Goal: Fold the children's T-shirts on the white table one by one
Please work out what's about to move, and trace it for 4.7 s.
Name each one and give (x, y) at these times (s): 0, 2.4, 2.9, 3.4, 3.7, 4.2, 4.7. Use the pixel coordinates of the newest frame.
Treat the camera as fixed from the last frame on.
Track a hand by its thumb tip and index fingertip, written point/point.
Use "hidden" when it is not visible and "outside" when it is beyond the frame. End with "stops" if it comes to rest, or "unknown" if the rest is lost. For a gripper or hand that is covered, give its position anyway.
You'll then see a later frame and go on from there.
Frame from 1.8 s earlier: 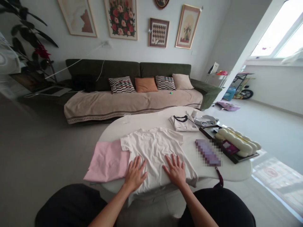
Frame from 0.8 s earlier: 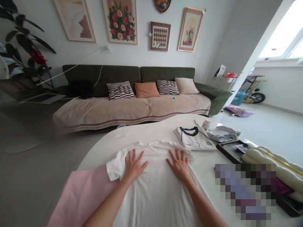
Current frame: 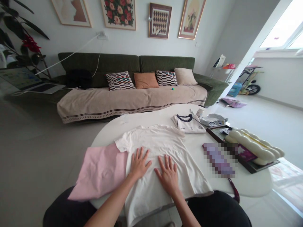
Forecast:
white T-shirt with pink print: (159, 165) (173, 163) (176, 162) (174, 163) (174, 161) (174, 161) (171, 162)
left hand: (151, 162)/(148, 151) (154, 127)/(153, 125) (153, 142)/(153, 136) (153, 142)/(152, 136) (153, 143)/(153, 137) (161, 142)/(159, 135) (182, 140)/(179, 136)

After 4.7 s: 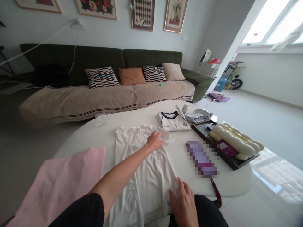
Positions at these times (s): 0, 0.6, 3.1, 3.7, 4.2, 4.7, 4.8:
white T-shirt with pink print: (144, 172) (136, 173) (136, 182) (132, 187) (125, 201) (132, 168) (133, 168)
left hand: (164, 141)/(161, 135) (137, 133)/(139, 133) outside/(127, 223) outside/(126, 225) unknown
right hand: (173, 190)/(176, 179) (158, 208)/(152, 196) outside/(163, 214) outside outside (140, 149)/(143, 149) (143, 142)/(144, 146)

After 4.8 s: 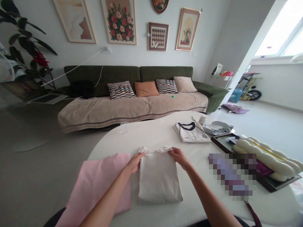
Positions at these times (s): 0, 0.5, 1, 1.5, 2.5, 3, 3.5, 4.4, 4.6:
white T-shirt with pink print: (159, 175) (157, 174) (163, 179) (167, 181) (168, 178) (166, 180) (167, 191) (193, 128) (191, 130)
left hand: (147, 153)/(148, 156) (146, 149)/(143, 143) (150, 161)/(151, 162) (155, 161)/(155, 153) (158, 196)/(152, 186) (163, 200)/(159, 191) (160, 187)/(163, 188) (187, 130)/(183, 126) (186, 135)/(179, 129)
right hand: (167, 151)/(167, 154) (161, 153)/(160, 146) (150, 183)/(157, 164) (177, 159)/(174, 153) (188, 191)/(190, 184) (186, 193)/(192, 196) (180, 188)/(179, 189) (206, 130)/(204, 125) (198, 133)/(198, 126)

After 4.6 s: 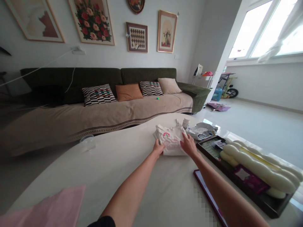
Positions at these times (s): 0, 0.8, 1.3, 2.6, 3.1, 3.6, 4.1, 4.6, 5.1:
pink T-shirt with colorful print: (52, 211) outside outside hidden outside (124, 163) (133, 211) (123, 226) (124, 221)
left hand: (166, 146)/(159, 138) outside outside unknown
right hand: (179, 142)/(180, 133) outside outside unknown

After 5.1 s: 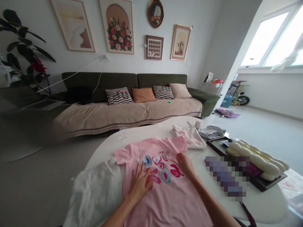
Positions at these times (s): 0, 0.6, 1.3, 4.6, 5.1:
pink T-shirt with colorful print: (161, 180) (160, 174) (157, 175) (173, 186) (172, 184)
left hand: (152, 183)/(150, 170) (151, 183)/(152, 169) (148, 150)/(148, 145) (140, 136)/(139, 137) (149, 142)/(149, 138)
right hand: (178, 158)/(177, 158) (186, 136)/(186, 138) (165, 148)/(163, 143) unknown

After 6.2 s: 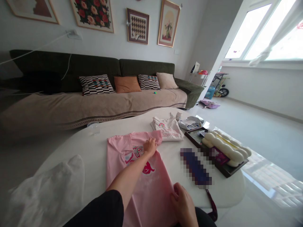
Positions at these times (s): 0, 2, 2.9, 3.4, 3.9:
pink T-shirt with colorful print: (141, 178) (127, 186) (123, 179) (121, 177) (122, 186)
left hand: (156, 143)/(156, 141) (138, 161)/(139, 149) outside unknown

